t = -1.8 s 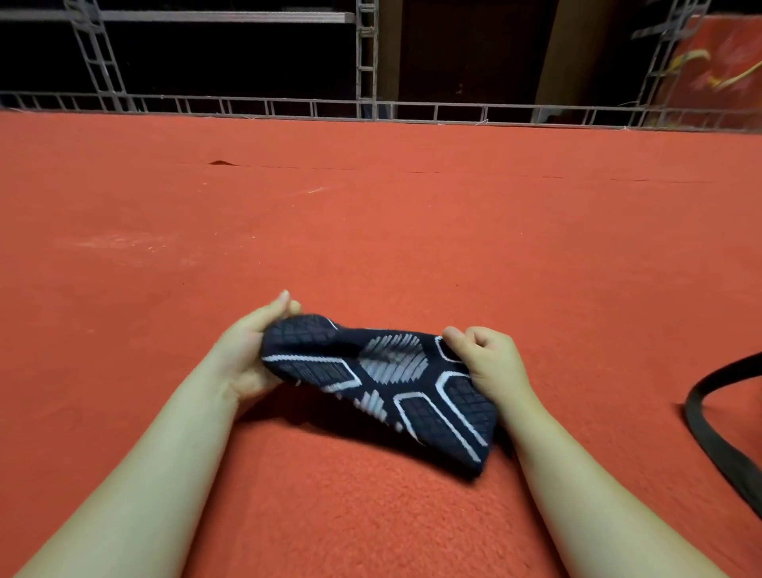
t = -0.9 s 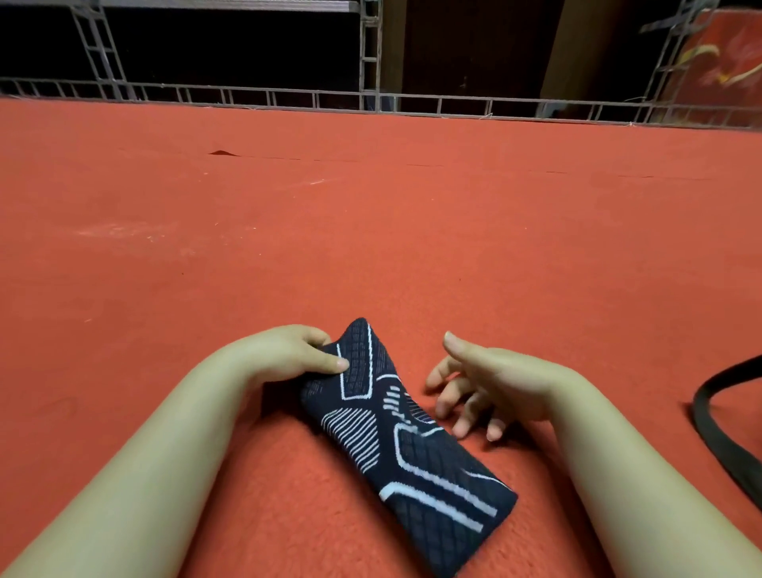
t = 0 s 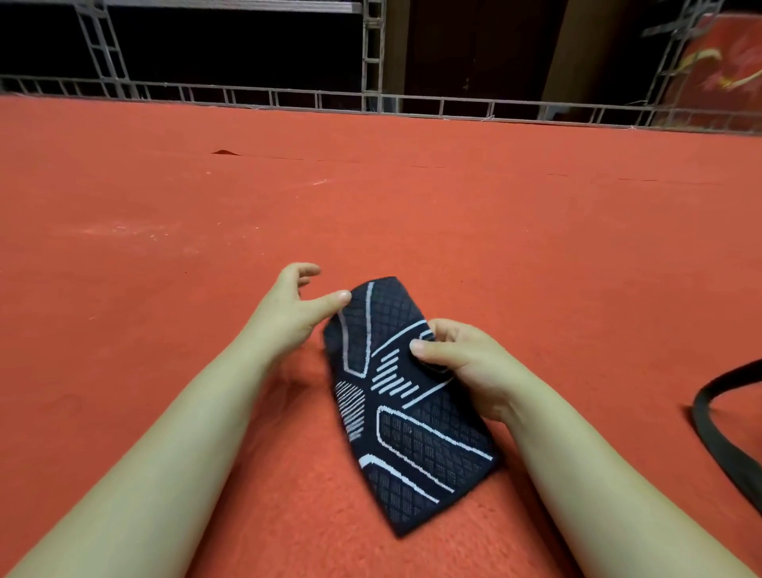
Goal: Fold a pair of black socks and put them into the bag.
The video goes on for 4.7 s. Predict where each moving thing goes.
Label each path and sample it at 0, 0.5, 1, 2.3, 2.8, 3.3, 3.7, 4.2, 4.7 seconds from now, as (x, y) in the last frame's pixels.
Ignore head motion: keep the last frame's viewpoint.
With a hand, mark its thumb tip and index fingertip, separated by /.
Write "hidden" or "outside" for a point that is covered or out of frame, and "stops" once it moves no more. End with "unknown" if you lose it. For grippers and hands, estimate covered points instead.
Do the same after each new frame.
black sock with white pattern: (399, 393) (425, 336) (411, 302) (471, 376) outside outside outside outside outside
leopard-print zippered bag: (731, 429) (731, 429) (731, 429) (731, 429) (731, 429) (731, 429) outside outside outside
left hand: (349, 292)/(329, 272) (365, 305)/(344, 261) (369, 294)/(366, 238) (445, 370)/(426, 356) outside outside outside outside outside
right hand: (408, 354)/(399, 344) (446, 286)/(470, 250) (454, 299)/(451, 269) (511, 370)/(517, 362) outside outside outside outside outside

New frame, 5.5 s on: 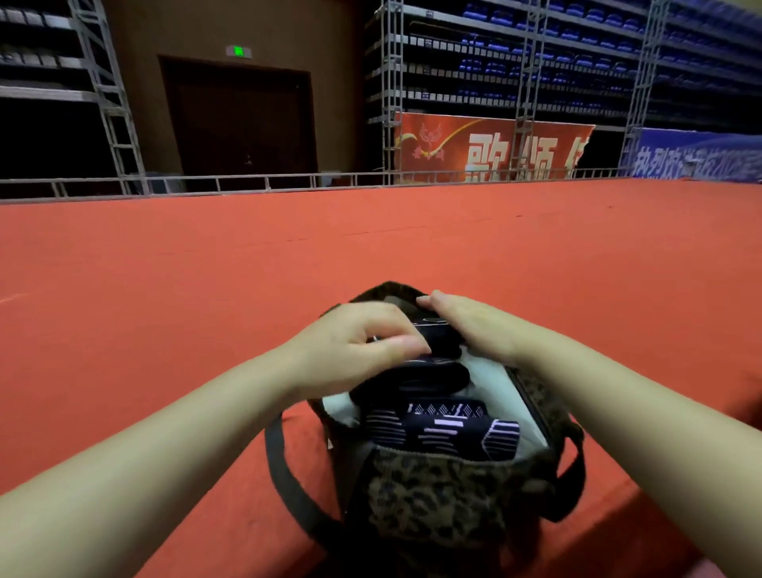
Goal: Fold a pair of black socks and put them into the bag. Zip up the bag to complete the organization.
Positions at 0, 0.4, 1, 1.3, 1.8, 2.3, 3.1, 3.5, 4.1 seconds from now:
black sock with white pattern: (433, 334) (405, 335) stops
black sock with purple pattern: (443, 433) (456, 427) (483, 439) (505, 454) (506, 443) (506, 431) stops
leopard-print zippered bag: (438, 453) (438, 453) (438, 453) (432, 464) (439, 456) (443, 463) (445, 470) (445, 469) (423, 446)
left hand: (423, 341)/(432, 348) (439, 405)/(418, 417) (492, 426)/(445, 458) (513, 398)/(492, 486) (490, 411)/(498, 418) (525, 482)/(527, 480) (572, 529)/(572, 514) (544, 465)/(521, 493) (469, 371)/(444, 386)
right hand: (422, 292)/(409, 310) (484, 441)/(496, 443) (553, 397)/(550, 428) (503, 460)/(540, 496) (522, 488)/(535, 468) (561, 529)/outside (515, 540)/(498, 534) (528, 561)/(524, 572) (490, 536)/(476, 536)

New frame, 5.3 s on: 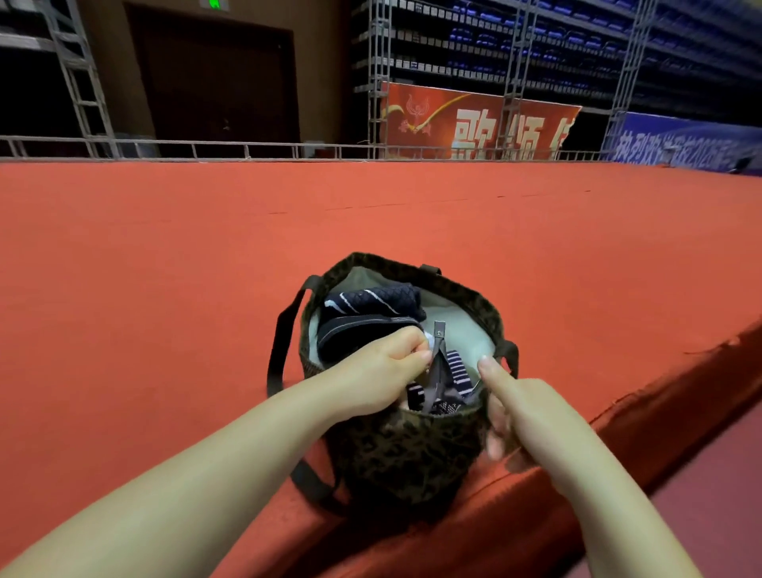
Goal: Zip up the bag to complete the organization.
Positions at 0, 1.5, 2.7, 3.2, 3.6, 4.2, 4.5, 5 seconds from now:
leopard-print zippered bag: (402, 399) (374, 398) (372, 397) (372, 399) (383, 389) (365, 399) (366, 383) (362, 388)
left hand: (431, 347)/(420, 363) (392, 302)/(378, 312) (381, 337)/(365, 342) (371, 332)/(360, 344) (374, 324)/(364, 340) (374, 329)/(365, 338) (378, 271)/(370, 279) (365, 296)/(353, 307)
right hand: (477, 357)/(487, 428) (394, 349)/(434, 382) (385, 255)/(399, 273) (356, 339)/(392, 339) (365, 320)/(390, 316) (370, 369)/(423, 380) (372, 348)/(388, 370) (364, 344)/(400, 348)

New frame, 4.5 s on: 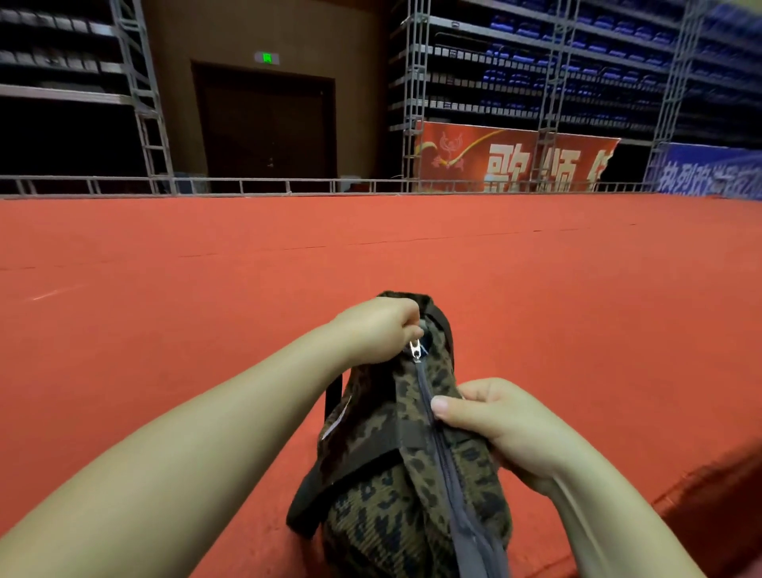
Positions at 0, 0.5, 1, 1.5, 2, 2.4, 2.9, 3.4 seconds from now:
leopard-print zippered bag: (407, 447) (401, 450) (413, 430) (410, 432) (408, 432) (412, 421) (392, 397) (416, 430)
left hand: (420, 324)/(411, 332) (405, 348)/(392, 358) (419, 326)/(407, 332) (400, 346)/(396, 360) (415, 347)/(403, 353) (396, 302)/(389, 304) (346, 258)/(335, 264) (359, 366)/(353, 335)
right hand: (419, 418)/(431, 433) (405, 402)/(443, 410) (435, 375)/(466, 379) (427, 400)/(456, 402) (428, 397)/(447, 398) (449, 404)/(459, 405) (407, 334)/(406, 341) (410, 336)/(441, 352)

